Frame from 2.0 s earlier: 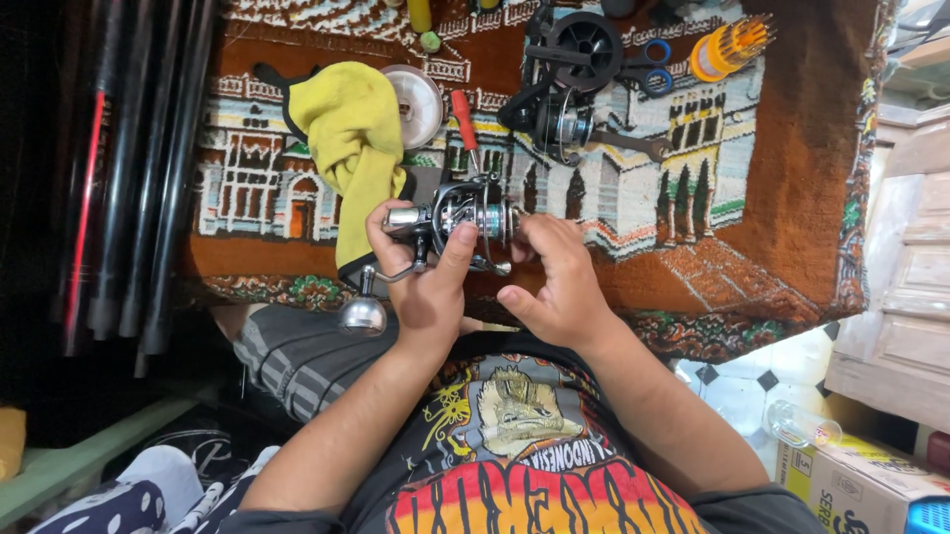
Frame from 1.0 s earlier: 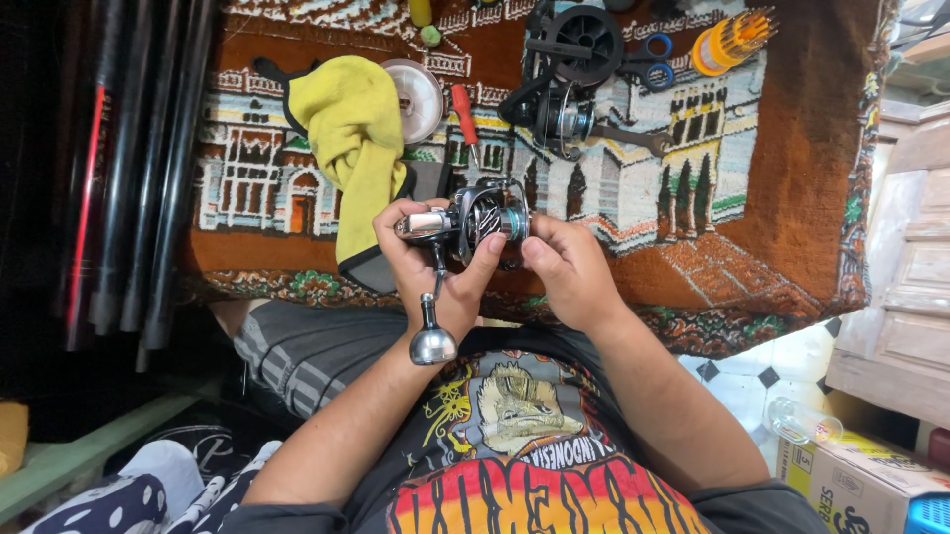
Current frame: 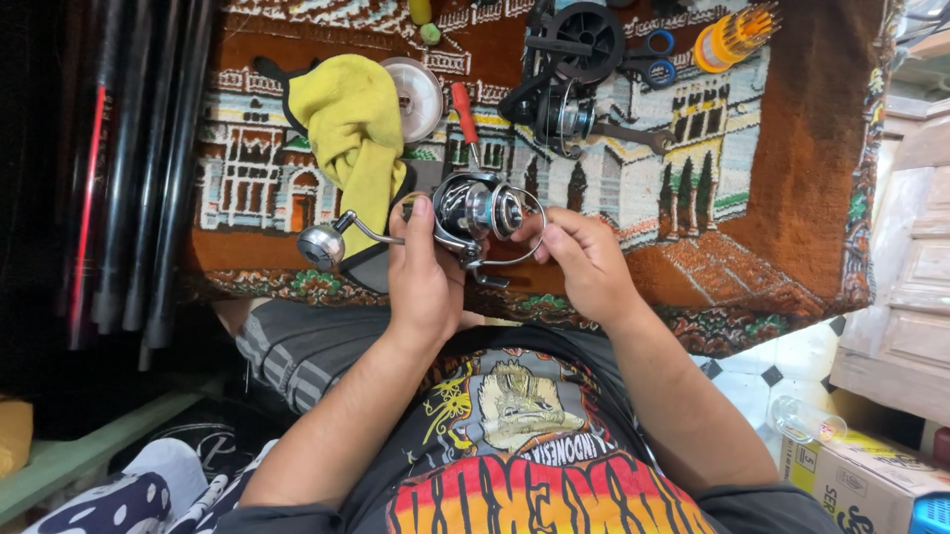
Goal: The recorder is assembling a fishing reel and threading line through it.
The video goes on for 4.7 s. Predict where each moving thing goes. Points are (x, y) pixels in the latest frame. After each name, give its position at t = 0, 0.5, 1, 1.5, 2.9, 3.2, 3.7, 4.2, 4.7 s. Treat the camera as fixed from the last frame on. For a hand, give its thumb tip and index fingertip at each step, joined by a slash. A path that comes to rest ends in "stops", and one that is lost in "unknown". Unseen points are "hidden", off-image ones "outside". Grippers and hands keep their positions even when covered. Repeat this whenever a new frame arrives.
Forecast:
silver and black spinning fishing reel: (463, 211) (470, 213) (469, 208) (454, 208) (487, 228) (435, 213) (474, 221) (436, 213) (472, 223)
left hand: (419, 207)/(423, 200) (456, 214)/(429, 201) (472, 213)/(425, 198) (442, 221)/(406, 192) (488, 258)/(437, 206) (429, 236)/(380, 191) (471, 250)/(418, 197) (440, 230)/(381, 195) (469, 246)/(419, 204)
right hand: (548, 227)/(520, 240) (554, 235)/(530, 250) (584, 215)/(564, 224) (688, 142)/(700, 123) (553, 247)/(537, 170) (654, 188)/(663, 216) (578, 238)/(566, 132) (651, 179)/(639, 188) (573, 201)/(592, 121)

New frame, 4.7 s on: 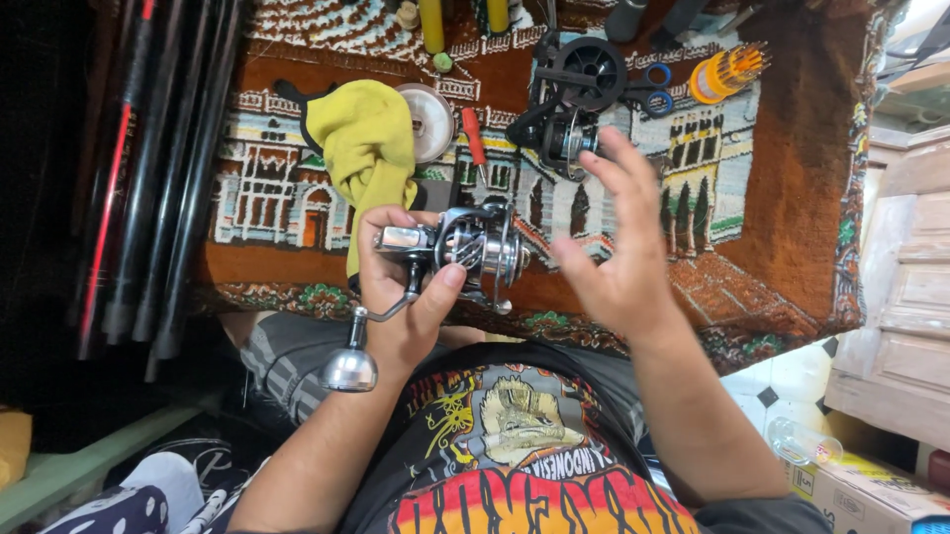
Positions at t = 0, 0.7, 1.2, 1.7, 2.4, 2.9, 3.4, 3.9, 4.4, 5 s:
silver and black spinning fishing reel: (462, 245) (453, 242) (462, 242) (462, 239) (478, 243) (478, 243) (472, 237) (488, 252) (483, 247) (507, 249)
left hand: (459, 268)/(410, 226) (450, 261)/(404, 223) (466, 263)/(406, 224) (439, 248)/(408, 225) (475, 249)/(442, 214) (480, 247)/(445, 212) (475, 241)/(436, 210) (502, 272)/(452, 200) (508, 287)/(434, 196) (536, 318)/(435, 188)
right hand: (560, 224)/(576, 148) (555, 244)/(533, 239) (578, 226)/(556, 228) (536, 244)/(530, 246) (552, 227)/(541, 231) (576, 261)/(570, 269) (620, 271)/(606, 279) (561, 239)/(550, 250) (524, 283)/(533, 241) (528, 283)/(551, 237)

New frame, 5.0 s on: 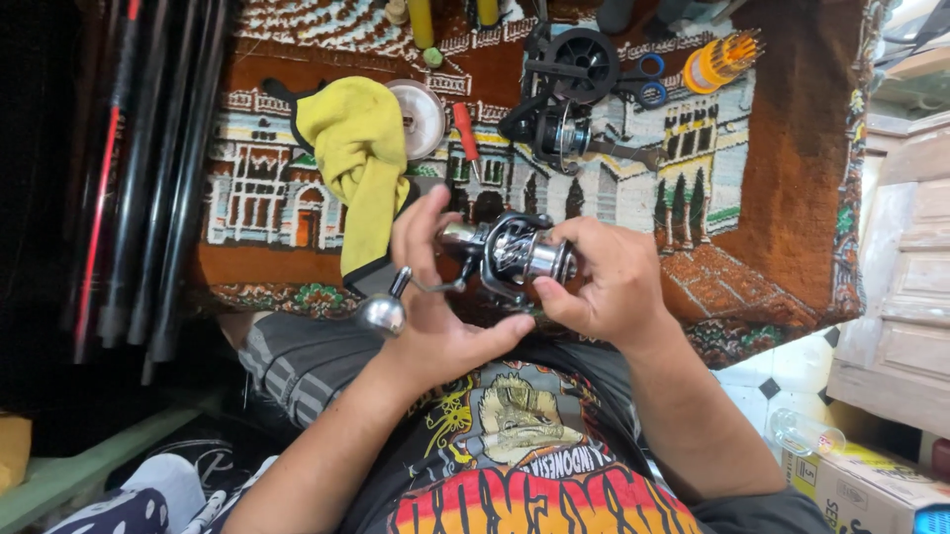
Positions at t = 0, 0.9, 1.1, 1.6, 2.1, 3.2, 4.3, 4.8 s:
silver and black spinning fishing reel: (508, 251) (518, 250) (509, 257) (494, 267) (505, 273) (513, 274) (506, 268) (489, 251)
left hand: (537, 320)/(436, 190) (511, 302)/(539, 269) (538, 288)/(544, 288) (536, 296)/(533, 281) (556, 309)/(542, 288) (536, 307)/(534, 293) (531, 298)/(527, 299) (510, 273)/(520, 263)
right hand: (529, 284)/(552, 238) (528, 283)/(562, 238) (523, 289)/(552, 252) (568, 261)/(552, 252) (574, 277)/(559, 256) (567, 249)/(559, 250) (583, 200)/(592, 201) (551, 265)/(545, 257)

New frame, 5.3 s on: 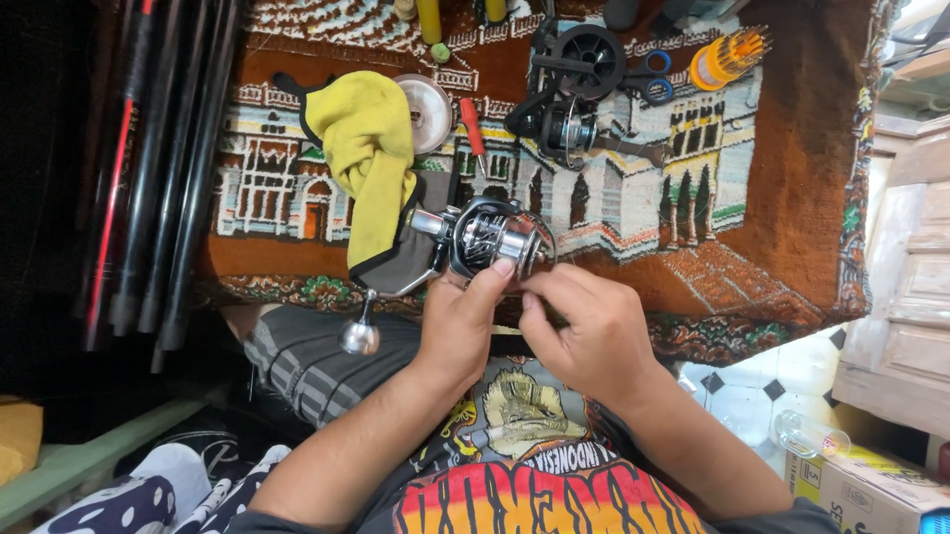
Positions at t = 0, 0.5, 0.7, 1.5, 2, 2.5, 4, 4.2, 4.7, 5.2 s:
silver and black spinning fishing reel: (482, 242) (503, 256) (514, 266) (510, 267) (488, 257) (500, 259) (481, 249) (484, 247) (505, 269) (487, 255)
left hand: (509, 262)/(510, 245) (549, 292)/(524, 271) (546, 308)/(528, 282) (549, 310)/(532, 285) (544, 284)/(520, 267) (545, 291)/(517, 268) (534, 281)/(509, 275) (543, 277)/(515, 263) (551, 306)/(531, 272) (544, 291)/(517, 274)
right hand: (523, 290)/(518, 297) (563, 255)/(525, 251) (551, 235)/(537, 234) (559, 224)/(585, 253) (536, 285)/(543, 296) (564, 275)/(549, 279) (510, 301)/(511, 304) (539, 284)/(526, 285) (555, 231)/(582, 239) (532, 270)/(529, 267)

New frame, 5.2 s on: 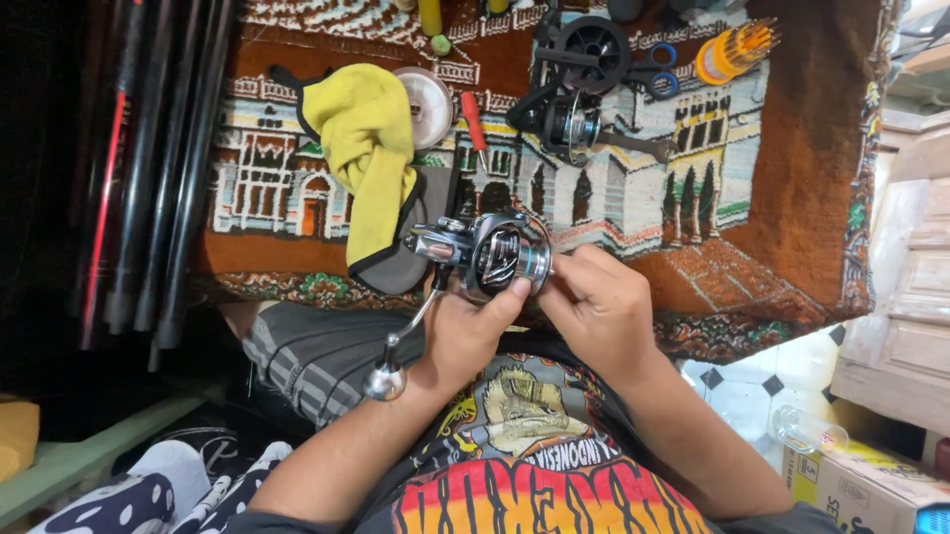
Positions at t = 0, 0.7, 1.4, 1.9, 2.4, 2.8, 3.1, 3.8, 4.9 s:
left hand: (547, 291)/(520, 273) (520, 270)/(495, 319) (536, 293)/(526, 259) (558, 290)/(526, 282) (519, 273)/(507, 273) (517, 277)/(517, 264) (518, 279)/(518, 287) (555, 291)/(522, 279) (534, 277)/(513, 253)
right hand: (536, 269)/(532, 266) (544, 285)/(537, 292) (539, 251)/(536, 254) (552, 224)/(564, 222) (540, 268)/(535, 268) (531, 289)/(533, 297) (536, 289)/(531, 297) (544, 248)/(538, 248) (524, 276)/(526, 288)

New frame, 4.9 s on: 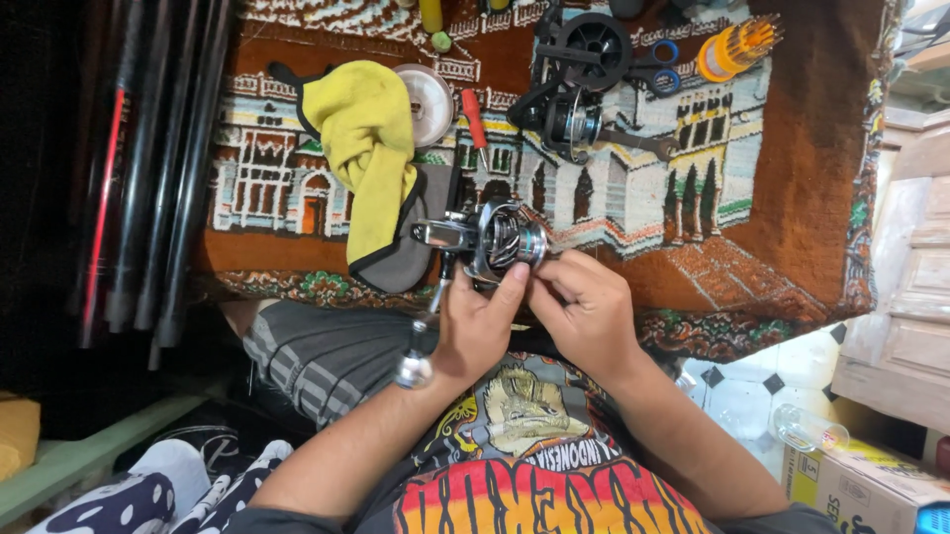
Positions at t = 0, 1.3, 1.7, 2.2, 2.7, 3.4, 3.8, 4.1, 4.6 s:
silver and black spinning fishing reel: (490, 242) (501, 241) (495, 236) (505, 254) (496, 239) (510, 252) (542, 273) (545, 286) (530, 290)
left hand: (535, 272)/(514, 249) (502, 263)/(526, 259) (502, 259)/(515, 258) (501, 281)/(531, 261) (505, 264)/(528, 266) (503, 276)/(538, 249) (558, 316)/(546, 283) (547, 351)/(476, 218) (551, 338)/(511, 260)
right hand: (526, 272)/(527, 284) (540, 232)/(544, 240) (536, 281)/(541, 289) (566, 237)/(556, 245) (533, 287)/(529, 294) (572, 239)/(547, 217) (593, 233)/(584, 250) (592, 238)/(585, 257) (583, 249)/(565, 256)

